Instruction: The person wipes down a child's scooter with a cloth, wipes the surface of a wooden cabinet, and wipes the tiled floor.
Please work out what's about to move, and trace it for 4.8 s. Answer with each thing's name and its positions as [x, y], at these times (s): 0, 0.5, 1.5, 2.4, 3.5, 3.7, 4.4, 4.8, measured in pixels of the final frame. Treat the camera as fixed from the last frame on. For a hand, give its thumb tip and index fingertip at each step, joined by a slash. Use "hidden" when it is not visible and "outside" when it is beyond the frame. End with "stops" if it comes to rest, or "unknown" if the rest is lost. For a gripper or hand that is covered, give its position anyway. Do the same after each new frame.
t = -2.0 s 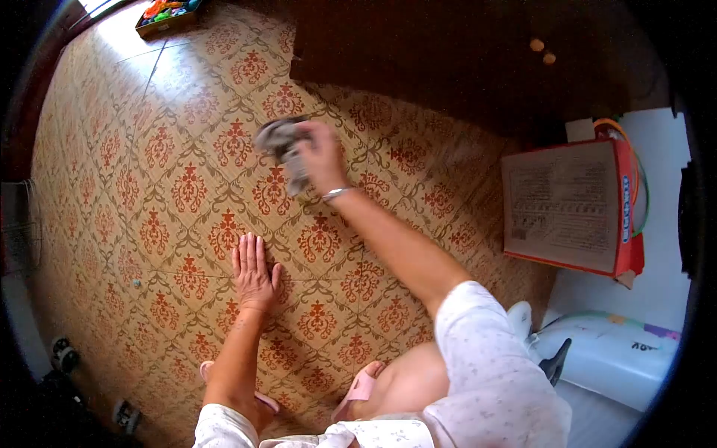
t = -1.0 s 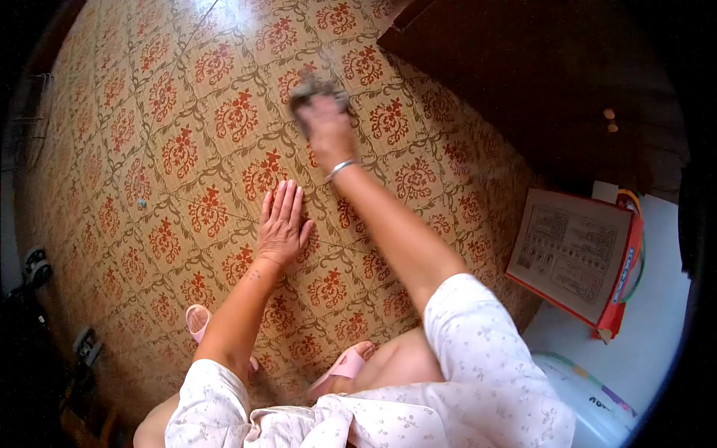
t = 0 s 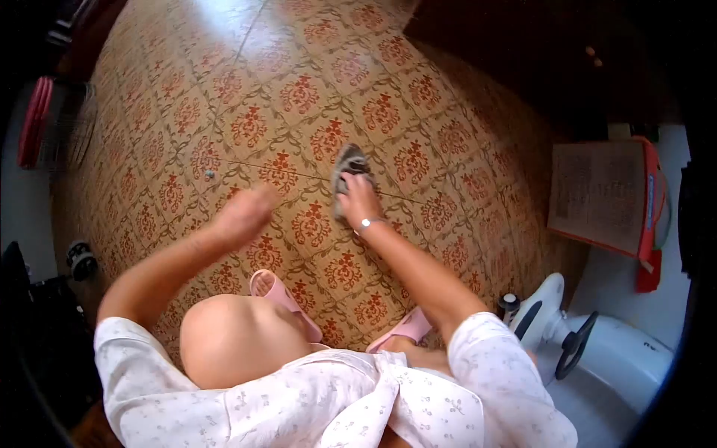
gray cleaning cloth: [350, 170] [346, 203] [412, 132] hidden [542, 43] [595, 63] [590, 70] [546, 86]
left hand: [266, 206]/[274, 187] [319, 262]/[334, 246] [298, 239]/[316, 218] [387, 146]/[389, 136] [402, 146]/[404, 137] [398, 146]/[400, 137] [391, 151]/[392, 141] [387, 146]/[385, 136]
right hand: [341, 193]/[345, 173] [350, 213]/[358, 194] [428, 115]/[426, 119] unknown

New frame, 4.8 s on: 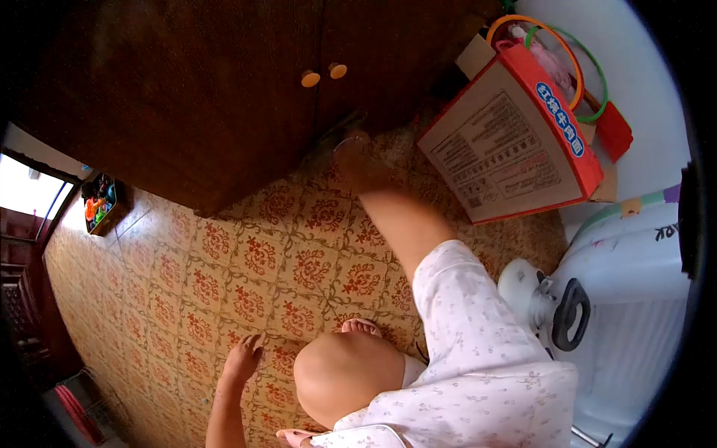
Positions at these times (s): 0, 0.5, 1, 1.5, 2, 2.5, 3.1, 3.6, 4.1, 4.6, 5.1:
gray cleaning cloth: [339, 132] [413, 94] [310, 195] [193, 310] [234, 384] [296, 398] outside outside outside outside outside
left hand: [261, 346]/[258, 334] [280, 340]/[277, 328] [277, 365]/[275, 354] [257, 389]/[253, 379] [254, 440]/[250, 432] [259, 428]/[256, 421] outside/[238, 439] outside outside outside outside
right hand: [382, 107]/[392, 102] [414, 87]/[428, 77] [310, 186]/[319, 165] [190, 304]/[182, 300] [228, 380]/[228, 377] [291, 393]/[291, 401] outside outside outside [237, 441]/[240, 438] [227, 431]/[226, 429]

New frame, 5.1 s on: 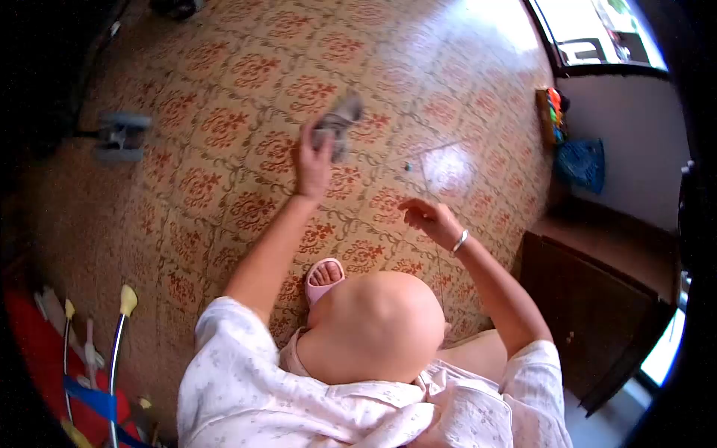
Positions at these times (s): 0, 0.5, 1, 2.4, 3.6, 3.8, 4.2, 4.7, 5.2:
gray cleaning cloth: [337, 124] [286, 161] [309, 190] [164, 376] [186, 368] [179, 354] [170, 381] [104, 321] [86, 293]
left hand: [345, 134]/[337, 118] [279, 154]/[266, 146] [309, 184]/[284, 170] [166, 378]/[161, 383] [194, 367]/[186, 374] [185, 360]/[177, 359] [167, 381]/[168, 385] [106, 324]/[103, 329] [83, 296]/[84, 294]
right hand: [410, 220]/[403, 212] [411, 186]/[410, 172] [455, 145]/[440, 124] [225, 281]/[207, 272] [220, 319]/[217, 311] [193, 313]/[189, 305] [157, 280]/[145, 263] [160, 279]/[148, 260] unknown

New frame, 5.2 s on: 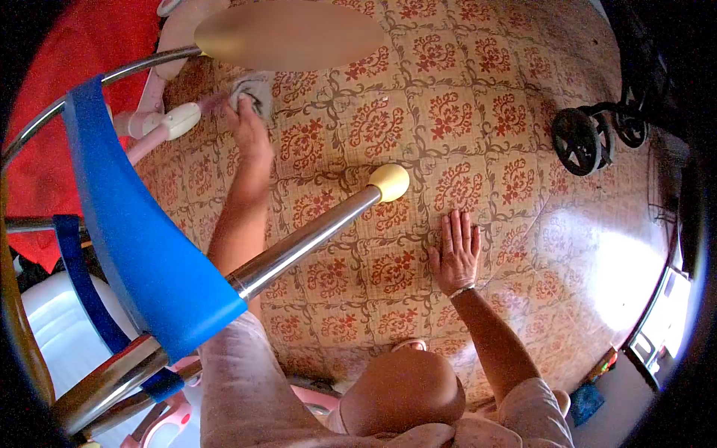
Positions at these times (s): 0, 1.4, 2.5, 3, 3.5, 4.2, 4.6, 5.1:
gray cleaning cloth: [252, 96] [351, 90] [520, 163] [391, 123] [553, 262] [495, 290] [377, 302] [333, 217]
left hand: [247, 94]/[242, 92] [326, 91]/[328, 74] [299, 171]/[284, 152] [300, 171]/[282, 155] [316, 185]/[307, 174] [402, 286]/[392, 265] [362, 286]/[363, 262] [362, 197]/[354, 191]

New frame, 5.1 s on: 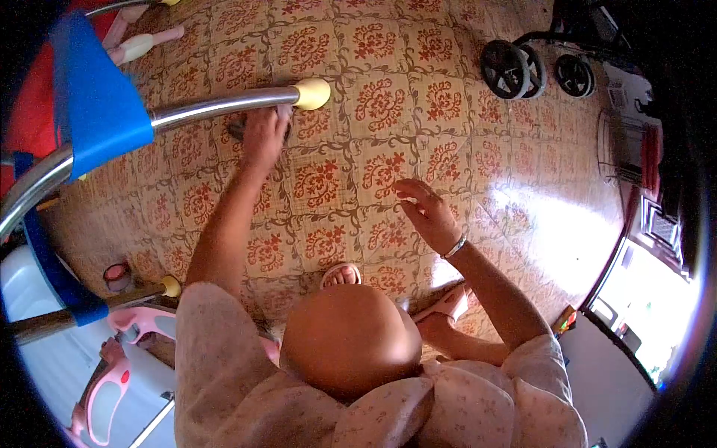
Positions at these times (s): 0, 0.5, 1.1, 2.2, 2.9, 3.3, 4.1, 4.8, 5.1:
gray cleaning cloth: [258, 127] [367, 181] [387, 195] [423, 115] [483, 126] [455, 165] [500, 163] [572, 173] [511, 118]
left hand: [285, 106]/[279, 103] [357, 173]/[367, 168] [374, 190]/[374, 183] [236, 219]/[246, 184] [251, 218]/[257, 183] [299, 219]/[301, 190] [408, 265]/[410, 264] [488, 255]/[488, 272] [509, 258]/[500, 284]
right hand: [403, 201]/[396, 183] [399, 206]/[408, 165] [386, 224]/[394, 186] [418, 134]/[418, 111] [485, 147]/[485, 131] [467, 184]/[459, 169] [503, 190]/[499, 173] [566, 178]/[575, 168] [510, 139]/[506, 123]

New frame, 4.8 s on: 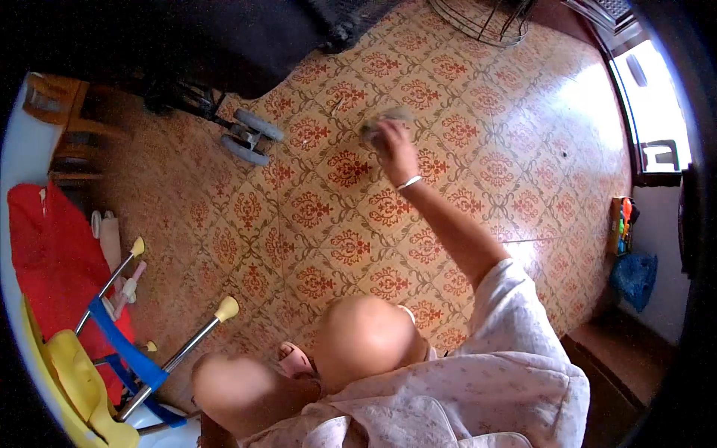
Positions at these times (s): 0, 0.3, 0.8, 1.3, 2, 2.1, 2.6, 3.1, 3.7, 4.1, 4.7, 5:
gray cleaning cloth: [383, 128] [281, 171] [444, 90] [342, 203] [361, 249] [371, 263] [419, 189] [195, 248] [177, 275] [167, 264] [191, 215] [161, 213]
left hand: [236, 327]/[254, 335] [190, 337]/[208, 348] [204, 292]/[212, 308] [238, 260]/[246, 272] [259, 253]/[268, 259] [252, 258]/[262, 263] [206, 291]/[220, 290] [187, 240]/[198, 231] [161, 279]/[162, 287] [158, 251]/[149, 259] [181, 202]/[185, 195] [157, 209]/[154, 199]
right hand: [382, 141]/[378, 120] [293, 186]/[284, 177] [446, 109]/[447, 100] [369, 209]/[361, 195] [390, 256]/[381, 240] [403, 253]/[394, 237] [427, 177]/[422, 165] [204, 253]/[191, 231] [217, 223]/[219, 210] [235, 219]/[243, 208] [218, 226]/[226, 220] [217, 225]/[226, 224]

